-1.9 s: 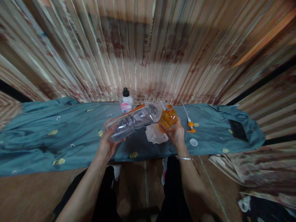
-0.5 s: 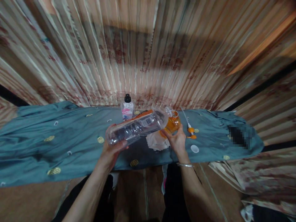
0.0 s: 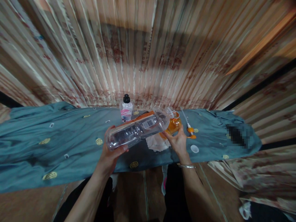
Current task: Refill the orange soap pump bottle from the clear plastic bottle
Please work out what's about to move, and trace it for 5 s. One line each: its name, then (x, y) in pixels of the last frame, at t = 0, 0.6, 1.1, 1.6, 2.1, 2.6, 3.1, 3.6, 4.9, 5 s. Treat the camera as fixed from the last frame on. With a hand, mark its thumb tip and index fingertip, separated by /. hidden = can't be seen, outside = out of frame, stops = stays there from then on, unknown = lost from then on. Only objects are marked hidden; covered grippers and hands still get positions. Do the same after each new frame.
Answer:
left hand: (130, 144)/(116, 128) (129, 146)/(115, 128) (129, 147)/(113, 129) (131, 148)/(112, 129) (131, 150)/(111, 128) (130, 151)/(109, 126) (130, 150)/(108, 125) (129, 151)/(106, 125) stops

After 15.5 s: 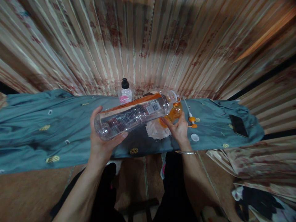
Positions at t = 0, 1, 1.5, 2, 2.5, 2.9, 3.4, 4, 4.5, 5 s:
left hand: (129, 134)/(102, 108) (129, 135)/(102, 108) (129, 136)/(101, 108) (127, 137)/(99, 107) stops

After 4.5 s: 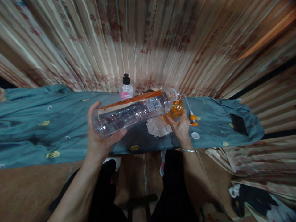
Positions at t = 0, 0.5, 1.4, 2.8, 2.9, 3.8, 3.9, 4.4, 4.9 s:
left hand: (127, 136)/(98, 103) (129, 136)/(99, 103) (128, 132)/(99, 103) (129, 132)/(101, 103) (129, 132)/(101, 103) (130, 132)/(102, 104) (130, 132)/(102, 103) (130, 130)/(103, 103) (129, 130)/(101, 102)

